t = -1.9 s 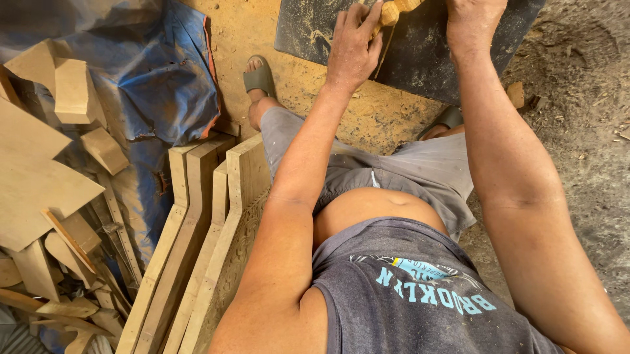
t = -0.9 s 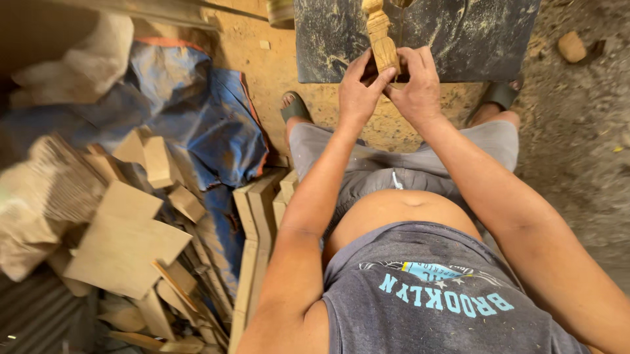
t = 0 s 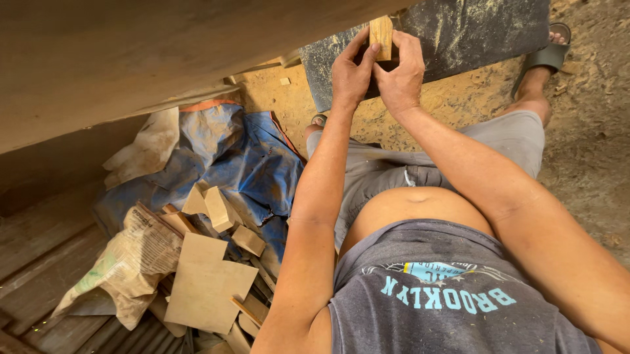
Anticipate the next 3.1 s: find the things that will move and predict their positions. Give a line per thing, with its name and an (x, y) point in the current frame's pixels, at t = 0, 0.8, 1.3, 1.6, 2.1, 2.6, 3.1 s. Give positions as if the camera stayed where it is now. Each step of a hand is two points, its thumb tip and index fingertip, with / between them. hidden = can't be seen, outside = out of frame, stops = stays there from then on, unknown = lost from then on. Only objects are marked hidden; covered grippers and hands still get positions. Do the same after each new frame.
carved wooden furniture leg: (380, 26) (379, 15) (373, 12) (368, 13) (363, 14) (360, 13) (354, 21)
right hand: (371, 56)/(390, 32) (374, 53)/(393, 31) (376, 52)/(390, 28) (374, 52)/(386, 28) (372, 48)/(380, 26) stops

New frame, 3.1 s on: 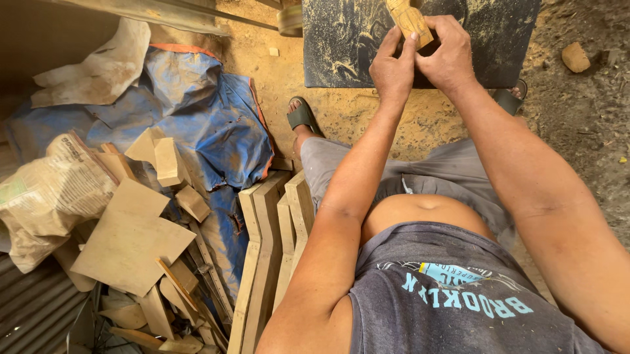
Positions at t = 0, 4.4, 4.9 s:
carved wooden furniture leg: (403, 11) (370, 49) (370, 46)
left hand: (413, 36)/(402, 23) (369, 65)/(351, 48) (367, 62)/(353, 42)

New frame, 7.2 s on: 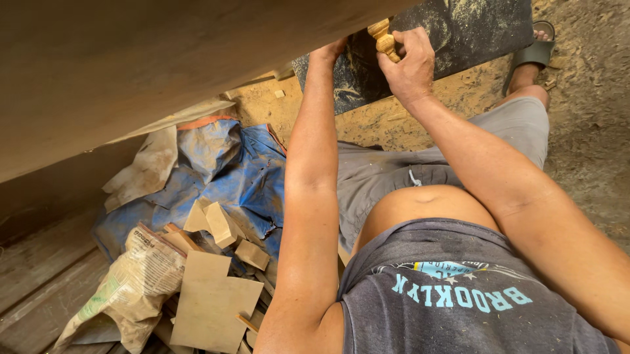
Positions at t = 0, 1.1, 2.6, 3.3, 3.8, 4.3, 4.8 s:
carved wooden furniture leg: (379, 29) (379, 28) (379, 14) (372, 19) (369, 18) (367, 38) (362, 27)
left hand: (347, 16)/(342, 13) (348, 14)/(342, 10) (348, 6)/(349, 3) (346, 14)/(342, 20) (345, 19)/(335, 22) (343, 63)/(326, 37) (342, 50)/(325, 28)
right hand: (381, 52)/(392, 41) (386, 52)/(397, 38) (388, 44)/(398, 27) (393, 39)/(397, 17) (395, 37)/(395, 13) (395, 49)/(393, 21) (394, 30)/(397, 14)

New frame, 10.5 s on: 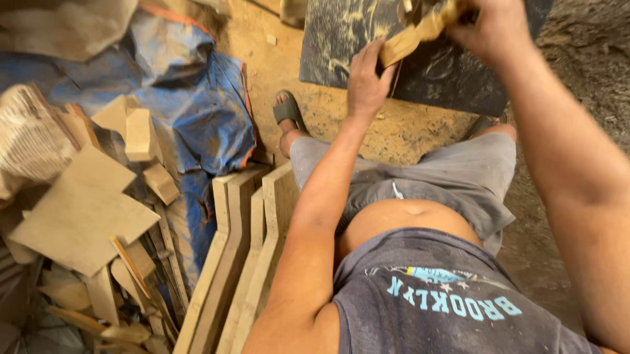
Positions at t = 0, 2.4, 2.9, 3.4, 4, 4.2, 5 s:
carved wooden furniture leg: (421, 31) (397, 25) (398, 24) (403, 23) (407, 19) stops
left hand: (395, 66)/(381, 40) (385, 47)/(370, 23) (389, 51)/(369, 28) (386, 51)/(370, 26) (384, 27)/(376, 4) stops

